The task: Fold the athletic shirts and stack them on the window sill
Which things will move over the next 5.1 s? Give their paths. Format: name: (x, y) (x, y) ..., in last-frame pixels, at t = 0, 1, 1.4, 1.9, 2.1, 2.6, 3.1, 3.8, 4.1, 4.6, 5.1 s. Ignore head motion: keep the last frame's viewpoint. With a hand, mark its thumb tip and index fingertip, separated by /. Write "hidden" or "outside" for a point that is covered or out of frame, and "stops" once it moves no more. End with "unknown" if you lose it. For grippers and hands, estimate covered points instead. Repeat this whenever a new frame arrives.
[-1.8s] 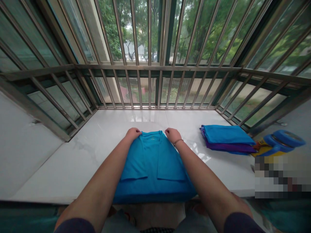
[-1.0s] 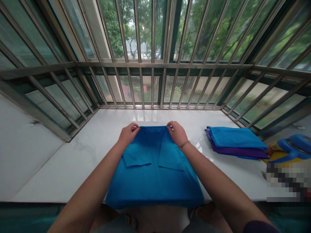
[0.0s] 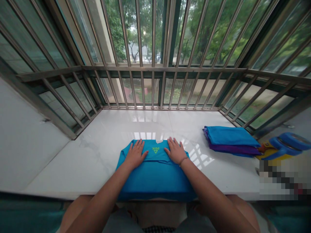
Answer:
turquoise shirt with white print: (155, 170) (153, 162) (155, 167) (157, 169) (157, 170) (158, 170) (158, 170) (159, 171) (158, 164) stops
left hand: (147, 151)/(145, 142) (135, 130)/(134, 130) (127, 174)/(130, 169) (131, 183)/(134, 175) (131, 183)/(132, 174) (124, 154)/(124, 153) (119, 200)/(113, 202) (113, 177)/(118, 183) (133, 173)/(132, 166) (124, 163)/(122, 168) (125, 156)/(123, 159)
right hand: (164, 148)/(166, 140) (176, 129)/(176, 129) (177, 187)/(173, 182) (186, 174)/(181, 170) (190, 173)/(186, 167) (190, 152)/(190, 150) (200, 201)/(202, 206) (206, 179)/(203, 175) (188, 165)/(190, 158) (194, 164)/(195, 167) (195, 166)/(196, 170)

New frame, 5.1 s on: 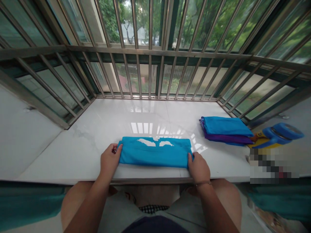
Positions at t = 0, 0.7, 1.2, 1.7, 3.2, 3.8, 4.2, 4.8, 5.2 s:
turquoise shirt with white print: (155, 151) (155, 153) (169, 148) (148, 151) (150, 148) (149, 146) (149, 147) (147, 162) (146, 163)
left hand: (121, 145)/(119, 148) (123, 148)/(123, 147) (135, 145)/(135, 145) (134, 145)/(134, 145) (131, 141)/(131, 142) (135, 133)/(136, 131) (143, 140)/(145, 134) (134, 133)/(137, 132) (137, 137)/(139, 136)
right hand: (189, 154)/(191, 158) (188, 146)/(191, 149) (198, 132)/(200, 134) (138, 138)/(141, 131) (134, 166)/(130, 158) (144, 153)/(145, 143) (137, 161)/(143, 145) (137, 185)/(140, 163) (140, 174)/(140, 171)

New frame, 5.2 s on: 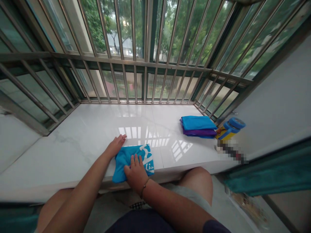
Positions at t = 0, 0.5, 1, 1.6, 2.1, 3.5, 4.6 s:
turquoise shirt with white print: (134, 161) (160, 153) (249, 100) (199, 122) stops
left hand: (125, 138)/(127, 137) (118, 142)/(123, 141) (123, 145)/(127, 145) (123, 144)/(127, 145) (149, 165)/(147, 170) (166, 199)/(168, 198) (120, 145)/(118, 148)
right hand: (127, 170)/(127, 169) (170, 138)/(164, 139) (222, 109)/(219, 103) (176, 148)/(176, 140) (165, 161)/(163, 152) (163, 162)/(162, 152) (189, 124)/(196, 121)

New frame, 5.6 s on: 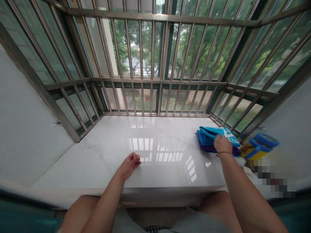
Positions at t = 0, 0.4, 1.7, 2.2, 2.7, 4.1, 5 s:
turquoise shirt with white print: (217, 136) (166, 160) (141, 185) (119, 167) (101, 151) (72, 171) (72, 171)
plain blue shirt: hidden (219, 137) (219, 137) (219, 137) (219, 137) (171, 169) (179, 187)
left hand: (139, 157)/(134, 160) (153, 183)/(152, 166) unknown
right hand: (218, 135)/(217, 137) (170, 179)/(165, 172) (205, 181)/(196, 173) unknown

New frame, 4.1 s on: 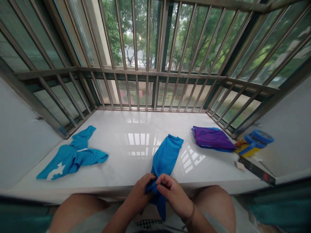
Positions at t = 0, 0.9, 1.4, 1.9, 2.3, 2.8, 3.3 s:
plain blue shirt: (164, 168) (174, 192) (169, 200) (83, 153) stops
purple jersey: (213, 138) (213, 138) (213, 138) (213, 138) (212, 138) (207, 138) (163, 177)
left hand: (155, 191)/(158, 181) (116, 191)/(117, 174) (149, 188)/(150, 184) (99, 160)/(87, 152) (128, 174)/(123, 163) (128, 173)/(123, 163) (153, 204)/(158, 187)
right hand: (158, 185)/(158, 185) (225, 166)/(222, 161) (175, 200)/(173, 182) (196, 142)/(200, 139) (194, 143)/(200, 140) (202, 144)/(199, 148) (146, 231)/(160, 214)

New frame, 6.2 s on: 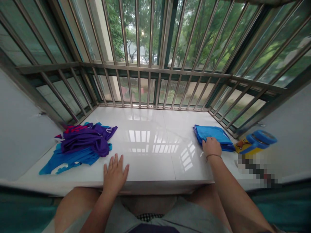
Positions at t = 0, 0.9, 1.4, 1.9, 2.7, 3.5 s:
blue gradient jersey: (213, 135) (173, 182) (189, 172) (188, 218) (74, 151) (74, 151)
dark navy garment: hidden (216, 136) (216, 136) (216, 136) (213, 134) (209, 133)
left hand: (125, 166)/(122, 157) (154, 188)/(160, 186) (134, 161)/(134, 163) (171, 200)/(172, 200) (121, 169)/(119, 161) (134, 172)/(128, 159)
right hand: (204, 140)/(206, 141) (203, 165)/(197, 169) (248, 161)/(233, 160) outside/(200, 222) (208, 137)/(209, 139) (213, 133)/(212, 136)

